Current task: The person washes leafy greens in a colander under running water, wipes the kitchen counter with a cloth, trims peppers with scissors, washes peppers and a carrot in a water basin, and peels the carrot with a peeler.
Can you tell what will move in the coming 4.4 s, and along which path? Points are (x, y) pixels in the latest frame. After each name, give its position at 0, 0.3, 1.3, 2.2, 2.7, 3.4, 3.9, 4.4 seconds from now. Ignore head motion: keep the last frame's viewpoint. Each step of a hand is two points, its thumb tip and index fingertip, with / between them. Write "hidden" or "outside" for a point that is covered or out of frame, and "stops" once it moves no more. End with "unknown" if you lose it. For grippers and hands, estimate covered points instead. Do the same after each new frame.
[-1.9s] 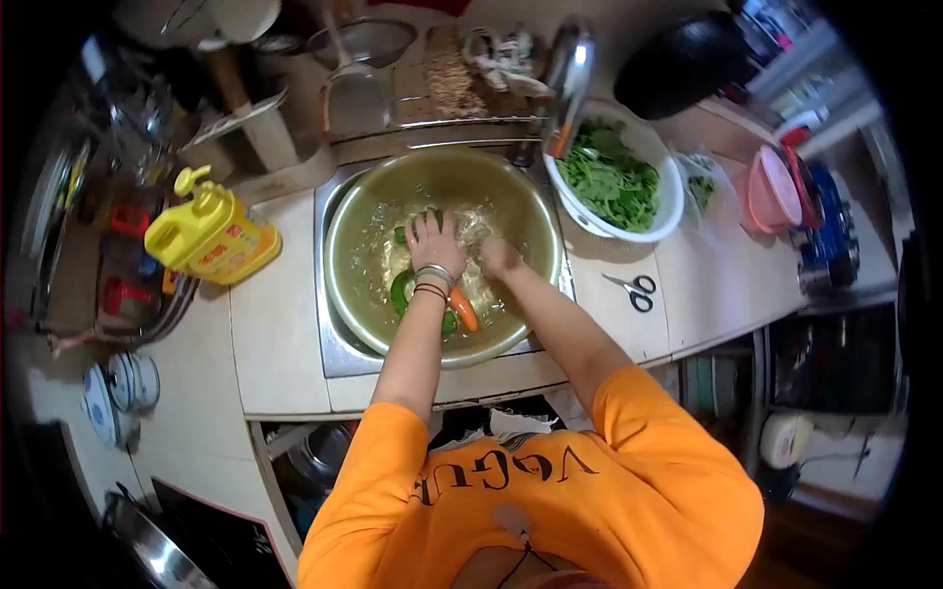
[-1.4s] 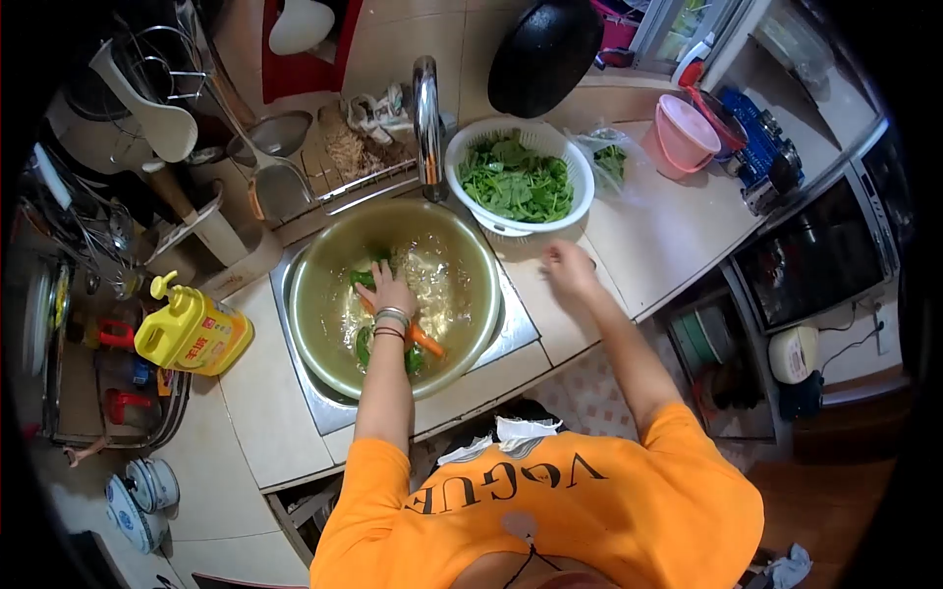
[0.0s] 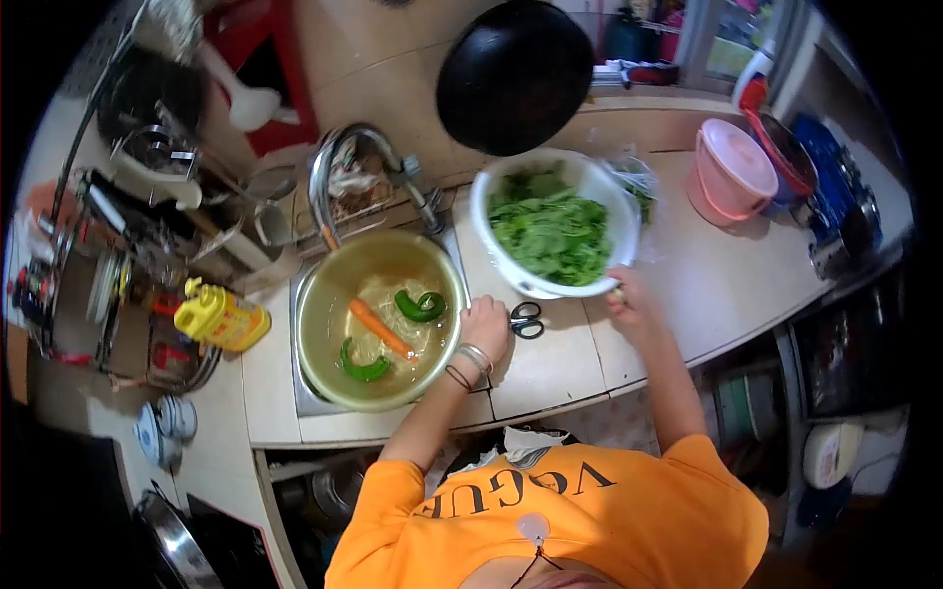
black-handled scissors: (522, 320) (506, 302) (261, 353) (53, 373) (54, 361) hidden hidden hidden
white colander of leafy greens: (554, 224) (652, 203) (646, 206) (646, 206) (646, 206) (662, 205) (707, 251) (703, 248)
clear plastic bag of vegetable scraps: (637, 188) (637, 188) (637, 188) (637, 188) (637, 188) (637, 188) (637, 188) (605, 200)
left hand: (500, 323)/(499, 315) (496, 317)/(492, 316) (283, 364)/(282, 367) (61, 372)/(61, 371) (63, 362)/(65, 359) (175, 347)/(177, 346) (633, 250)/(629, 241) (561, 216)/(561, 214)
right hand: (611, 269)/(608, 273) (687, 263)/(686, 268) (474, 235)/(471, 228) (552, 312)/(561, 307) (560, 313)/(568, 300) (662, 255)/(662, 258) (712, 308)/(707, 315) (630, 291)/(630, 289)

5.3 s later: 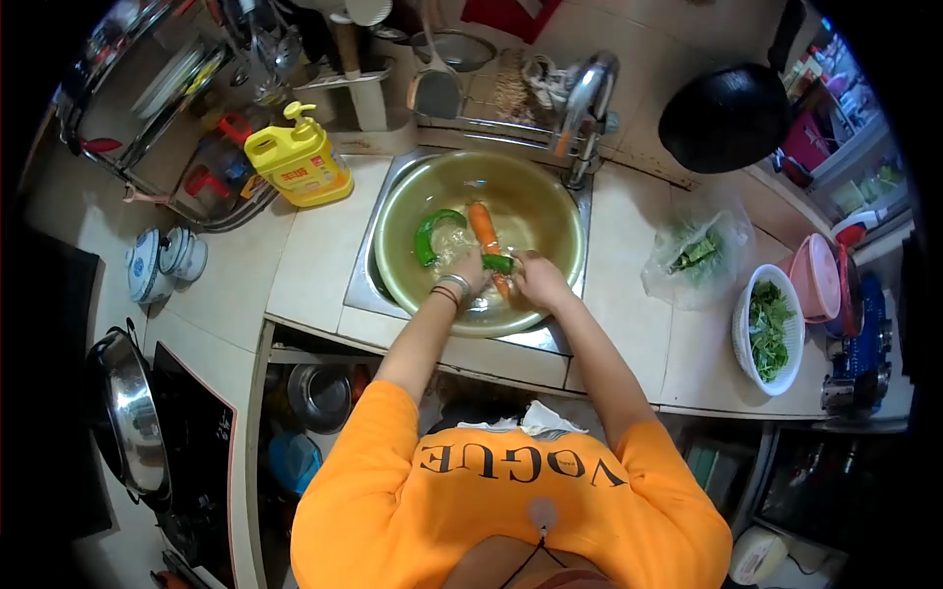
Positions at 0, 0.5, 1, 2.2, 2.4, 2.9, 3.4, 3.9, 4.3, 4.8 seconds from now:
carrot: (488, 244) (491, 245) (478, 237) (476, 238) (476, 238) (476, 238) (505, 227) (542, 217) (601, 236) (679, 245)
pink peeler: (143, 194) (143, 194) (143, 194) (134, 191) (125, 209) (514, 257) (620, 273) (625, 282) (649, 242) (701, 276)
left hand: (493, 275)/(477, 253) (497, 273)/(495, 264) (487, 249)/(483, 247) (161, 192)/(149, 191) (125, 199)/(139, 195) (500, 276)/(506, 262) (502, 240)/(496, 222) (556, 216)/(547, 186) (602, 225)/(604, 216) (683, 262)/(674, 234)
right hand: (516, 271)/(512, 255) (490, 264)/(492, 257) (478, 270)/(476, 258) (526, 266)/(527, 276) (514, 263)/(522, 261) (500, 260)/(497, 247) (619, 272)/(610, 263) (618, 289)/(622, 266) (640, 255)/(643, 237) (695, 282)/(693, 272)

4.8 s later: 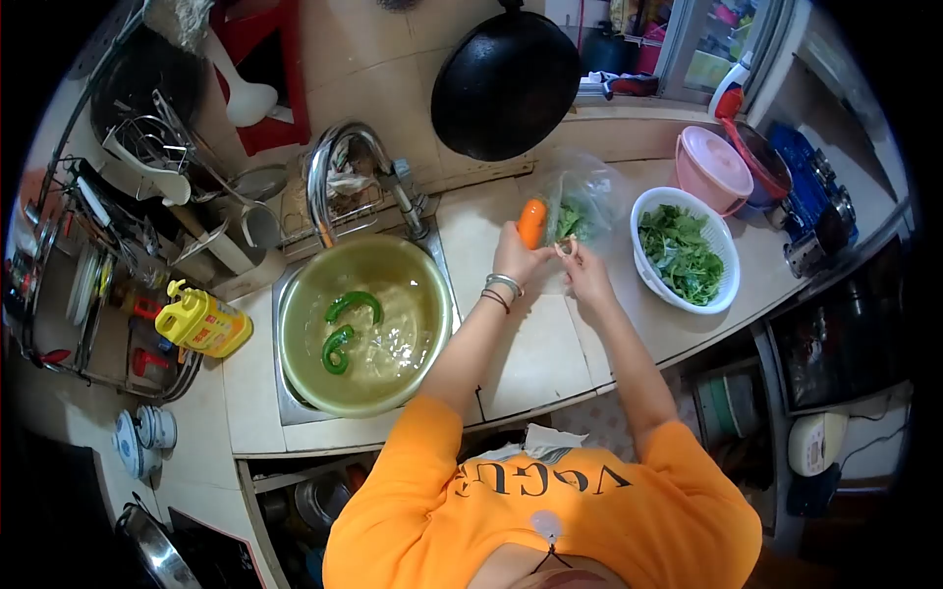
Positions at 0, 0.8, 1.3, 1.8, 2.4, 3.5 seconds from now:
clear plastic bag of vegetable scraps: (578, 211) (549, 253) (548, 244) stops
carrot: (529, 236) (487, 296) (509, 298) (484, 309) stops
pink peeler: (567, 250) (538, 239) (554, 257) (512, 275) (508, 258) (518, 274)
left hand: (544, 248)/(521, 227) (501, 278)/(497, 265) (510, 262)/(514, 260) (478, 276)/(496, 279) (480, 272)/(499, 277) (481, 270)/(500, 271)
right hand: (565, 259)/(561, 250) (534, 246)/(531, 240) (555, 267)/(546, 252) (520, 278)/(523, 252) (517, 261)/(517, 239) (519, 271)/(508, 264)

